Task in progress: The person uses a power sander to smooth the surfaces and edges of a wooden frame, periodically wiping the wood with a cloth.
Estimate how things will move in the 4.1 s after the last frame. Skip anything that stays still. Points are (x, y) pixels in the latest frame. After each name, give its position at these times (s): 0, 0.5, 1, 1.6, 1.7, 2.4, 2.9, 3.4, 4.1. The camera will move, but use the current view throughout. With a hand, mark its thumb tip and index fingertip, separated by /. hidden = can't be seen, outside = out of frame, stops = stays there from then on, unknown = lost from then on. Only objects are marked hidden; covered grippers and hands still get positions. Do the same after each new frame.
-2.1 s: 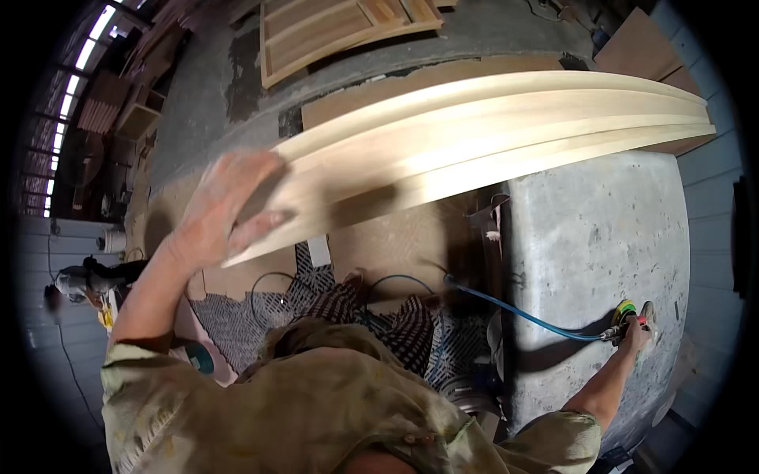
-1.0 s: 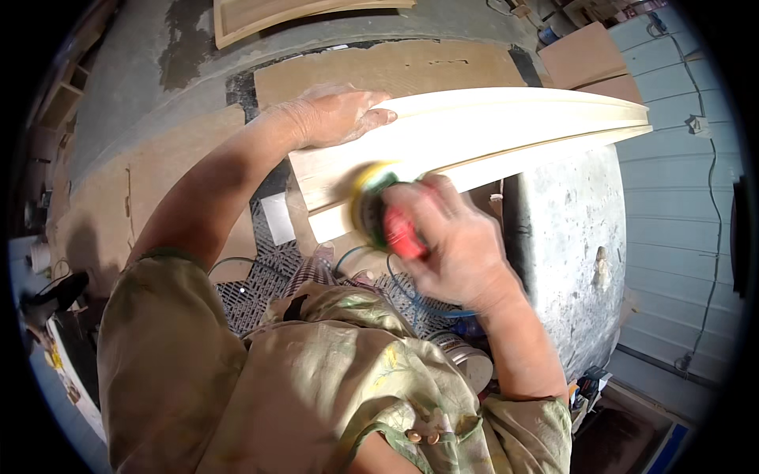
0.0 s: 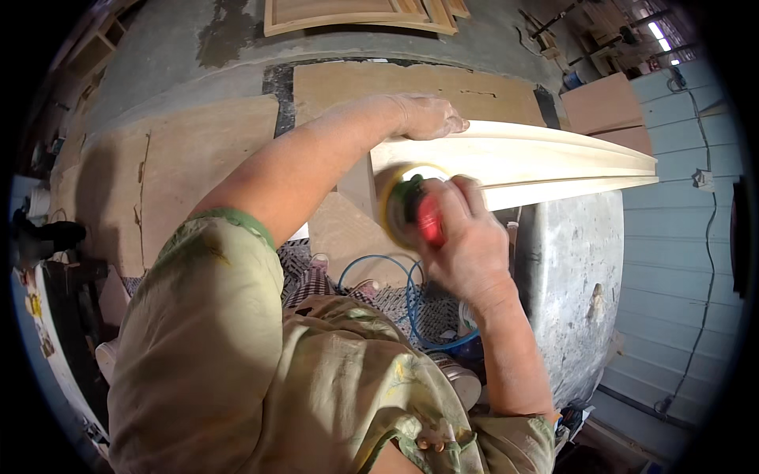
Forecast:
red pneumatic sander with yellow-green pad and blue hose: (415, 210) (430, 200) (540, 185) (593, 189) (603, 174) (610, 155) (563, 133) (449, 114) (522, 127)
long pale wooden frame: (522, 162) (534, 166) (560, 159) (567, 150) (552, 153) (560, 169) (521, 155) (530, 156) (524, 168)
left hand: (468, 127)/(455, 122) (456, 129)/(447, 126) (523, 126)/(499, 117) (532, 125)/(506, 118) (526, 127)/(499, 122) (547, 141)/(526, 131) (373, 141)/(372, 121) (374, 150)/(377, 122) (372, 155)/(375, 130)
right hand: (422, 234)/(435, 181) (433, 233)/(446, 185) (528, 207)/(547, 179) (590, 193)/(609, 184) (601, 177)/(614, 167) (609, 158)/(623, 147) (562, 136)/(575, 112) (447, 133)/(458, 87) (513, 129)/(538, 104)

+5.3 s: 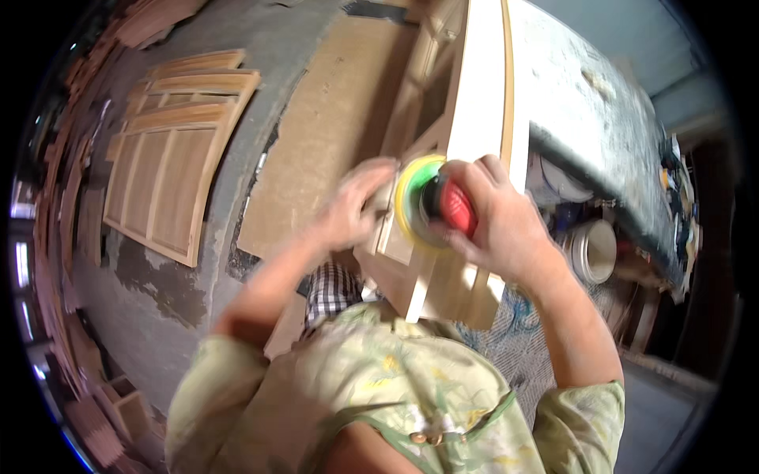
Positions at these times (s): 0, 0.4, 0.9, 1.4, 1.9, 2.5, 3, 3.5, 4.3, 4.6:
red pneumatic sander with yellow-green pad and blue hose: (436, 203) (464, 336) (470, 233) (461, 238) (444, 325) (501, 108) (468, 185) (503, 73) (491, 38) outside
long pale wooden frame: (468, 118) (483, 167) (478, 95) (476, 95) (488, 88) (488, 39) (491, 30) (488, 18) outside (494, 6)
left hand: (373, 203)/(394, 168) (453, 196)/(497, 167) (445, 162)/(469, 148) (481, 81)/(496, 77) (488, 94)/(502, 94) (483, 18)/(496, 18) (486, 18)/(498, 16) outside outside outside
right hand: (443, 229)/(451, 170) (448, 351)/(489, 321) (475, 218)/(494, 225) (451, 237)/(501, 257) (452, 314)/(476, 358) (507, 90)/(530, 127) (487, 171)/(508, 217) (504, 58)/(524, 90) (503, 31)/(519, 52) outside

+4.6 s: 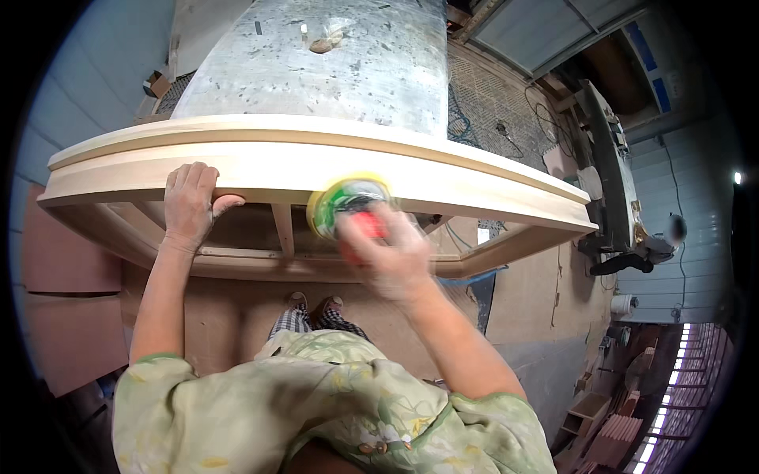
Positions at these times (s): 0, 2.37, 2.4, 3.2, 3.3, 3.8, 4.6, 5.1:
red pneumatic sander with yellow-green pad and blue hose: (355, 214) (213, 165) (194, 165) (123, 186) (180, 185) (108, 199) (285, 167) (100, 205)
long pale wooden frame: (308, 180) (180, 193) (177, 196) (212, 183) (180, 187) (185, 180) (165, 185) (146, 183)
left hand: (240, 200)/(211, 181) (169, 205)/(149, 183) (169, 206)/(149, 184) (120, 201)/(107, 183) (120, 205)/(106, 186) (123, 195)/(112, 180) (85, 205)/(74, 188) (86, 206)/(75, 187)
right hand: (367, 241)/(351, 218) (202, 164)/(230, 145) (188, 170)/(213, 149) (130, 215)/(108, 196) (191, 218)/(165, 185) (115, 197)/(114, 171) (266, 170)/(297, 136) (109, 228)/(95, 200)

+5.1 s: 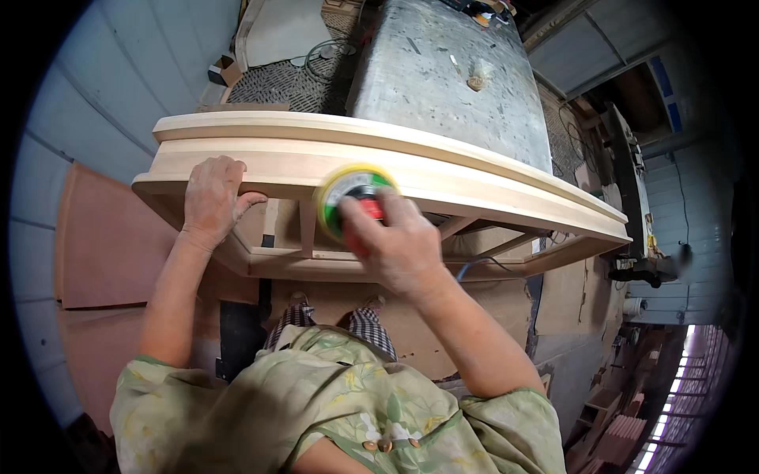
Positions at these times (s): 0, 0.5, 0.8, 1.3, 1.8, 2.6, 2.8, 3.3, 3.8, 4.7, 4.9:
red pneumatic sander with yellow-green pad and blue hose: (359, 207) (381, 172) (410, 189) (392, 194) (167, 188) (281, 194) (457, 204) (270, 176) (242, 181) (238, 163) (198, 170)
long pale wooden frame: (421, 193) (367, 201) (364, 190) (365, 183) (341, 176) (359, 184) (355, 184) (371, 202) (387, 194) (354, 196) (347, 198)
left hand: (259, 201)/(237, 172) (256, 201)/(233, 174) (255, 201)/(233, 174) (222, 198)/(204, 165) (189, 192)/(165, 165) (173, 196)/(158, 173) (178, 198)/(159, 167) (287, 210)/(266, 149) (258, 207)/(248, 164) (247, 160)/(261, 144) (206, 169)/(215, 142)
right hand: (369, 237)/(359, 201) (371, 176)/(383, 150) (400, 199)/(407, 158) (398, 219)/(386, 189) (172, 202)/(171, 159) (290, 225)/(274, 187) (444, 196)/(478, 176) (361, 155)/(358, 140) (421, 163)/(428, 182) (428, 173)/(437, 196) (425, 170)/(434, 194)

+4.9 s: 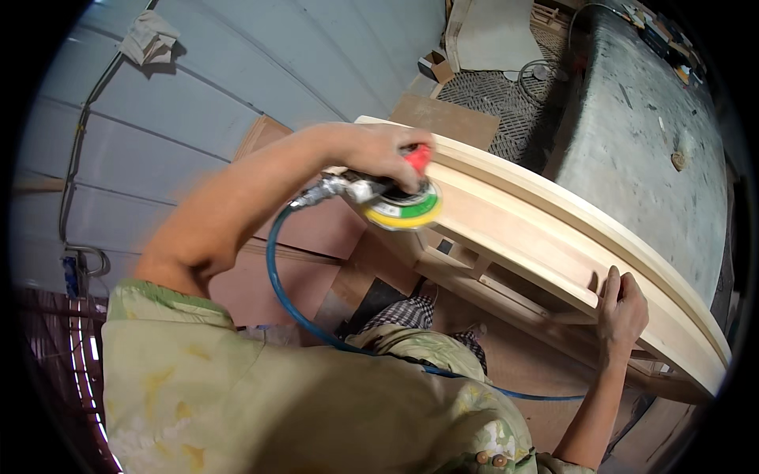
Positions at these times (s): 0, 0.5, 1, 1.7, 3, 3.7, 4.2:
red pneumatic sander with yellow-green pad and blue hose: (406, 190) (386, 173) (324, 173) (326, 169) (333, 180) (329, 168) (464, 170)
long pale wooden frame: (540, 263) (537, 250) (540, 239) (536, 234) (535, 235) (557, 246) (542, 271)
left hand: (414, 195)/(429, 165) (383, 174)/(396, 143) (312, 165)/(324, 150) (321, 169)/(331, 145) (325, 176)/(337, 160) (332, 174)/(329, 142) (464, 157)/(467, 139)
right hand: (618, 270)/(614, 296) (622, 268)/(618, 294) (636, 281)/(631, 307) (626, 265)/(624, 293) (631, 266)/(624, 293) (614, 262)/(612, 283) (439, 222)/(474, 130)

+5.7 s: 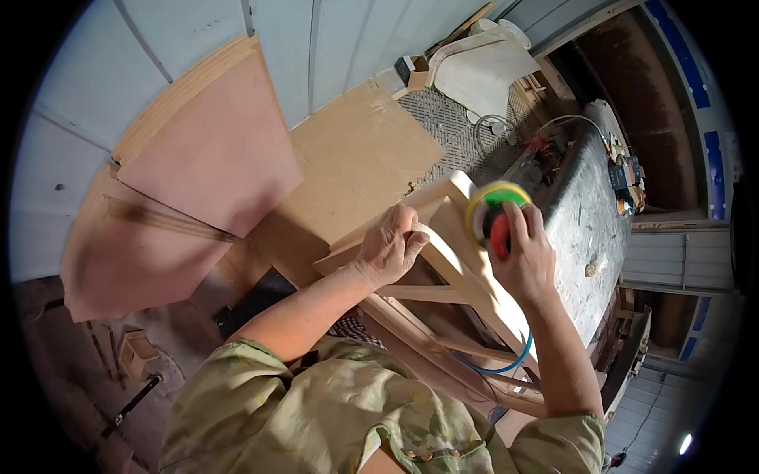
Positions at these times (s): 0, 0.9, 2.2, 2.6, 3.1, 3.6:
red pneumatic sander with yellow-green pad and blue hose: (498, 220) (510, 150) (442, 166) (466, 162) (408, 159) (450, 166)
long pale wooden frame: (468, 296) (461, 285) (488, 308) stops
left hand: (431, 237)/(412, 222) (444, 251)/(424, 230) (446, 158)/(445, 129) (457, 173)/(477, 139) (399, 175)/(408, 139) (430, 183)/(455, 149)
right hand: (495, 245)/(507, 204) (504, 157)/(500, 117) (473, 245)/(500, 225) (467, 238)/(497, 245) stops

